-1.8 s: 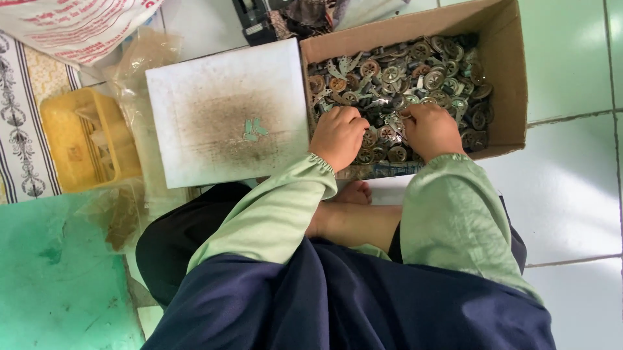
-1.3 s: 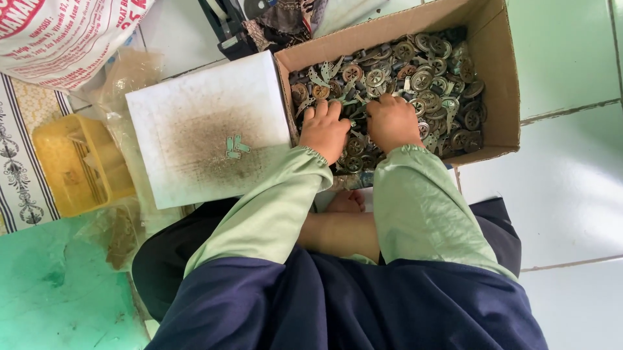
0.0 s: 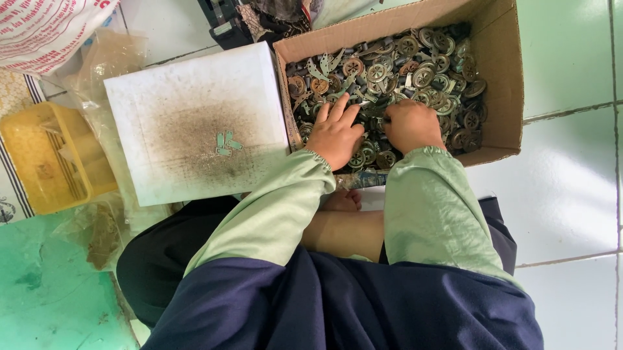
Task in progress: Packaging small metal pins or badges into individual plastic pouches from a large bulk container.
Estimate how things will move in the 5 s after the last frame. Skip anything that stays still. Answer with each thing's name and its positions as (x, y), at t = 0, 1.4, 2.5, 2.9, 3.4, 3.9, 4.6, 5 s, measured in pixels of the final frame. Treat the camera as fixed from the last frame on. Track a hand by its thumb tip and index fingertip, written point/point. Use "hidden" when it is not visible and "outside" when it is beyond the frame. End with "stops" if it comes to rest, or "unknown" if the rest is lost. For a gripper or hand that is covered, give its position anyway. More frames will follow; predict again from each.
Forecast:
left hand: (358, 136)/(353, 135) (377, 117)/(374, 121) (232, 149)/(228, 147) (313, 166)/(311, 165) (358, 148)/(348, 143) (351, 153)/(346, 143) (344, 151)/(347, 136) (335, 141)/(343, 131)
right hand: (389, 125)/(390, 116) (392, 124)/(392, 120) (250, 146)/(246, 143) (348, 147)/(343, 140) (419, 111)/(411, 104) (366, 154)/(373, 142) (369, 134)/(369, 126) (377, 122)/(378, 119)

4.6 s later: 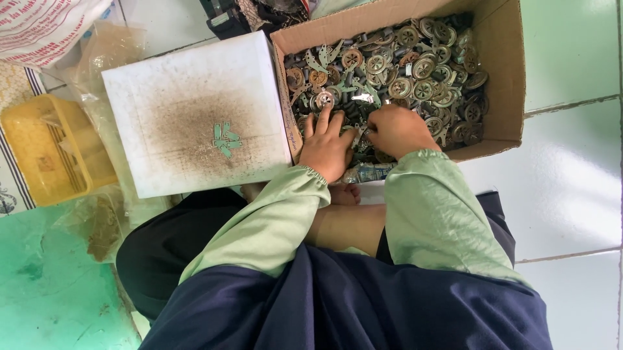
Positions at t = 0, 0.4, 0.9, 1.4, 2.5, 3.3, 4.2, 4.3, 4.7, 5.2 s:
small flat metal piece: hidden hidden hidden hidden hidden hidden (362, 113) (351, 113) (235, 140) (228, 143)
left hand: (350, 149)/(352, 134) (340, 140)/(348, 129) (351, 137)/(348, 131) (349, 129)/(345, 123) (356, 118)/(350, 116) (347, 139)/(347, 138) (347, 133)/(348, 141) (333, 133)/(336, 138) (237, 148)/(240, 152) (237, 148)/(230, 151)
right hand: (374, 132)/(374, 124) (382, 119)/(383, 117) (388, 113)/(389, 114) (396, 113)/(397, 118) (377, 111)/(370, 107) (387, 119)/(375, 115) (369, 114)/(369, 110) (358, 114)/(357, 107) (255, 141)/(252, 135) (245, 142)/(243, 134)

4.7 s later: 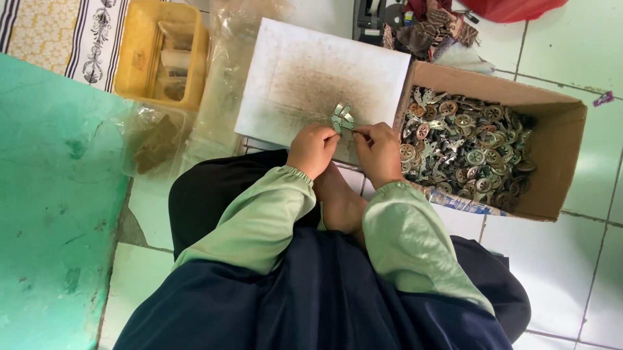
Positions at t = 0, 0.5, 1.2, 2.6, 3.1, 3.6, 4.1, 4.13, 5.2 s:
small flat metal piece: hidden hidden hidden hidden hidden (435, 163) (413, 154) (406, 153) (373, 143)
left hand: (336, 135)/(334, 140) (333, 136)/(324, 135) (450, 167)/(433, 166) (411, 164)/(420, 158) (408, 165)/(418, 159) (431, 168)/(428, 159) (407, 159)/(405, 154) (399, 159)/(397, 153) (400, 169)/(401, 163)
right hand: (356, 137)/(356, 131) (347, 134)/(349, 127) (476, 168)/(472, 158) (439, 174)/(435, 172) (431, 183)/(434, 174) (441, 169)/(439, 167) (418, 160)/(418, 158) (411, 158)/(410, 156) (427, 165)/(424, 154)

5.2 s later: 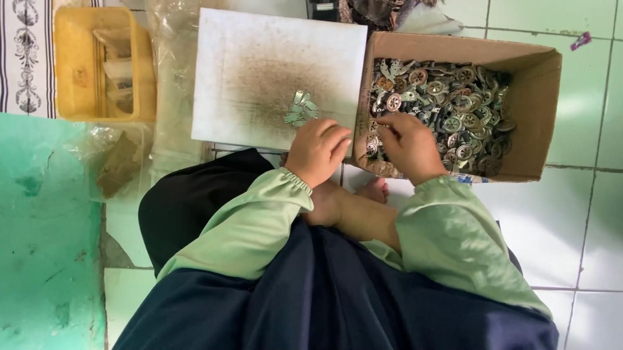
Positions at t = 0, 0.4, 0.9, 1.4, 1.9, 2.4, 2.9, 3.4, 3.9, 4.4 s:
small flat metal piece: (321, 117) (306, 115) (306, 115) (306, 115) (306, 115) (306, 115) (306, 115) hidden hidden hidden
small flat metal piece: hidden hidden hidden hidden hidden hidden hidden (386, 125) (304, 98) hidden
left hand: (350, 140)/(350, 132) (407, 139)/(405, 144) (392, 145)/(388, 146) (391, 143)/(388, 145) (390, 141)/(388, 143) (389, 137)/(390, 136) (393, 136)/(394, 140) (374, 139)/(376, 135) (291, 102)/(293, 98) (301, 110)/(301, 104)
right hand: (381, 130)/(377, 119) (428, 140)/(422, 137) (417, 147)/(413, 147) (415, 149)/(413, 151) (416, 148)/(416, 151) (411, 144)/(408, 142) (401, 146)/(402, 145) (393, 129)/(395, 125) (316, 105)/(316, 102) (344, 107)/(338, 100)

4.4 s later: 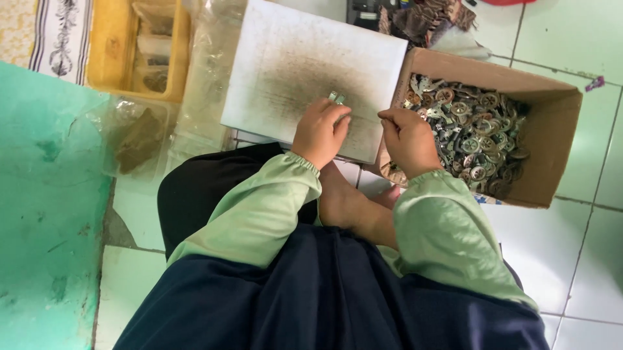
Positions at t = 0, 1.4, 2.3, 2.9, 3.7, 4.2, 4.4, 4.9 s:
left hand: (347, 118)/(348, 113) (409, 153)/(411, 154) (404, 154)/(404, 155) (411, 153)/(411, 151) (407, 150)/(410, 148) (412, 151)/(413, 150) (417, 149)/(421, 144) (402, 155)/(406, 154)
right hand: (386, 122)/(381, 114) (436, 158)/(434, 155) (432, 159)/(432, 160) (425, 169)/(421, 167) (415, 170)/(417, 168) (429, 158)/(424, 158) (433, 156)/(429, 155) (429, 158)/(422, 153)

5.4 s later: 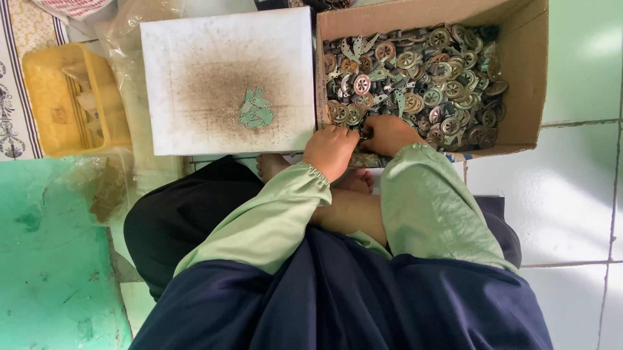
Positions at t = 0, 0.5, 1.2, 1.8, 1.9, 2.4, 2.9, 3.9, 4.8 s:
small flat metal piece: hidden hidden hidden (381, 114) (385, 111) (311, 109) (287, 90) (276, 89) (276, 89)
left hand: (346, 142)/(349, 141) (345, 139)/(349, 139) (346, 140)/(349, 140) (347, 136)/(355, 134) (351, 139)/(356, 136) (269, 123)/(267, 118) (258, 94)/(259, 89) (360, 128)/(357, 130) (362, 129)/(364, 124)
right hand: (363, 144)/(368, 137) (371, 130)/(372, 135) (374, 136)/(380, 134) (384, 120)/(383, 117) (386, 117)/(385, 111) (310, 115)/(311, 111) (281, 98)/(281, 89) (382, 124)/(390, 129) (381, 131)/(380, 129)

